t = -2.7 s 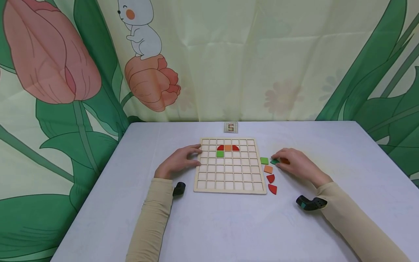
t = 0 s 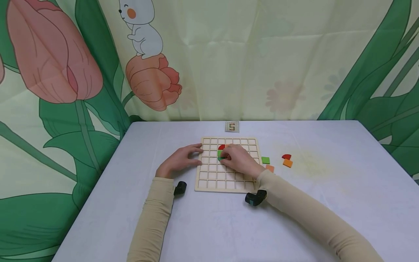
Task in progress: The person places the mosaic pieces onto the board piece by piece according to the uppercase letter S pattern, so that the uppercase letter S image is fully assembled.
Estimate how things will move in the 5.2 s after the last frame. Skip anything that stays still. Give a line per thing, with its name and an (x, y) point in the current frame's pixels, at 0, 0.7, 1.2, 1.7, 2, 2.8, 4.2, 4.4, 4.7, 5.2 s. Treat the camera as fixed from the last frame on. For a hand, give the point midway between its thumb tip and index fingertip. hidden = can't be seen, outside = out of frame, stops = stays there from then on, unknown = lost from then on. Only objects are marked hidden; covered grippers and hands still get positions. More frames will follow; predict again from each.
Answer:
orange square tile: (287, 163) (287, 163) (287, 163) (287, 163) (287, 163) (285, 161) (263, 155) (252, 156) (239, 158) (233, 159)
right hand: (223, 161) (230, 156) (268, 153) (295, 162) (291, 164) (286, 163) (264, 156) (253, 157) (239, 160) (234, 159)

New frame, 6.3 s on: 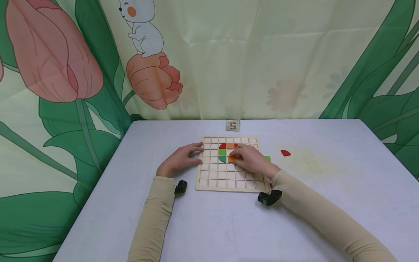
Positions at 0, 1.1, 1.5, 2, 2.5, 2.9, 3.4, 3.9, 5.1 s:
right hand: (233, 160) (233, 160) (239, 156) (259, 158) (273, 158) (281, 159) (281, 169) (277, 178) (279, 179)

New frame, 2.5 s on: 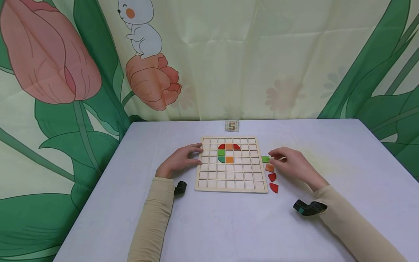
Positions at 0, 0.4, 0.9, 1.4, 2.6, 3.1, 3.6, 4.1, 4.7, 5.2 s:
red quarter-circle tile: (272, 177) (272, 177) (272, 177) (272, 177) (277, 175) (276, 174) (275, 177) (274, 177) (259, 164) (246, 161)
right hand: (272, 158) (280, 159) (280, 169) (276, 179) (278, 179) (276, 177) (278, 181) (277, 181) (260, 168) (246, 164)

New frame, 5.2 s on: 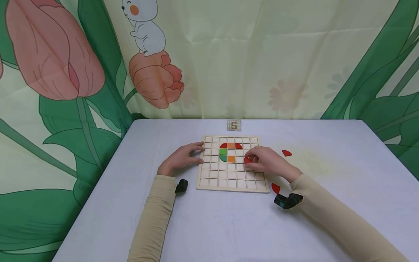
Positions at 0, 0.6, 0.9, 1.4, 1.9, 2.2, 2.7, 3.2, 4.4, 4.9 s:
red quarter-circle tile: (247, 160) (242, 158) (240, 158) (240, 159) (238, 156) (239, 158) stops
right hand: (248, 164) (241, 162) (240, 162) (242, 161) (241, 156) (243, 157) (242, 162) (242, 161) (255, 156) (286, 159)

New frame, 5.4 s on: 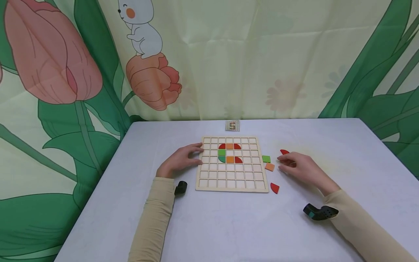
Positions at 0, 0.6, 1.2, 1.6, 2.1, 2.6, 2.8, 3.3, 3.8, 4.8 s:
green square tile: (266, 159) (266, 157) (270, 156) (272, 156) (272, 155) (271, 155) (271, 155) (271, 154) (263, 156) (248, 164)
right hand: (281, 164) (268, 157) (270, 158) (274, 156) (274, 156) (273, 155) (273, 155) (273, 154) (264, 156) (248, 166)

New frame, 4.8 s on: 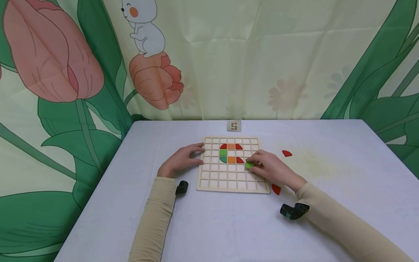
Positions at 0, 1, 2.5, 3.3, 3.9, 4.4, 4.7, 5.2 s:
green square tile: (249, 165) (242, 168) stops
right hand: (250, 167) (244, 170) (244, 169) (259, 165) (288, 158) (291, 162) (288, 164) (285, 168)

